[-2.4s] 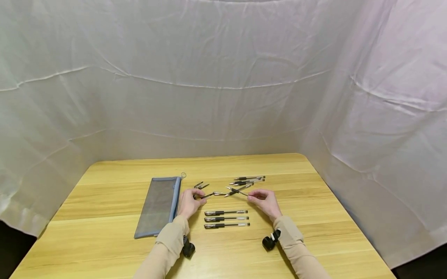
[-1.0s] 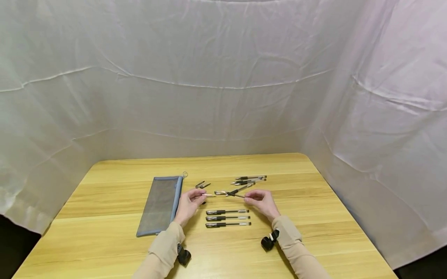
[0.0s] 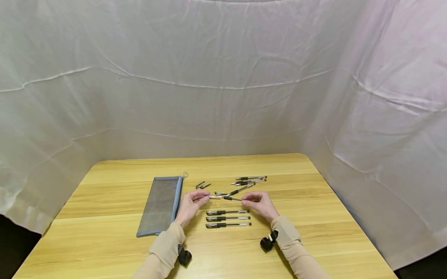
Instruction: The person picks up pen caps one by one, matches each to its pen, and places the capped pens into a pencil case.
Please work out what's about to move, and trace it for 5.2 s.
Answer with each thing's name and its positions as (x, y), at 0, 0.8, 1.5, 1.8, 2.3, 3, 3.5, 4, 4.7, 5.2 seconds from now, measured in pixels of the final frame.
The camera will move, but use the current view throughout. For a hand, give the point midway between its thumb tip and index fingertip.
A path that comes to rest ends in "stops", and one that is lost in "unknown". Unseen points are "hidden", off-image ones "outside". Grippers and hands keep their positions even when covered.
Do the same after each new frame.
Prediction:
black gel pen: (237, 199) (237, 199) (236, 200) (235, 200) (232, 201) (230, 202) stops
right hand: (243, 201) (243, 201) (243, 202) (242, 201) (240, 201) (240, 201) (241, 205) (241, 204) (242, 203) (248, 192)

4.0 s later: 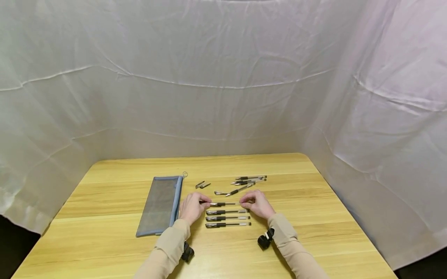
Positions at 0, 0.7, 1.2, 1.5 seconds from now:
left hand: (213, 203) (213, 201) (209, 199) (202, 194)
right hand: (241, 204) (242, 203) (248, 192) (248, 188)

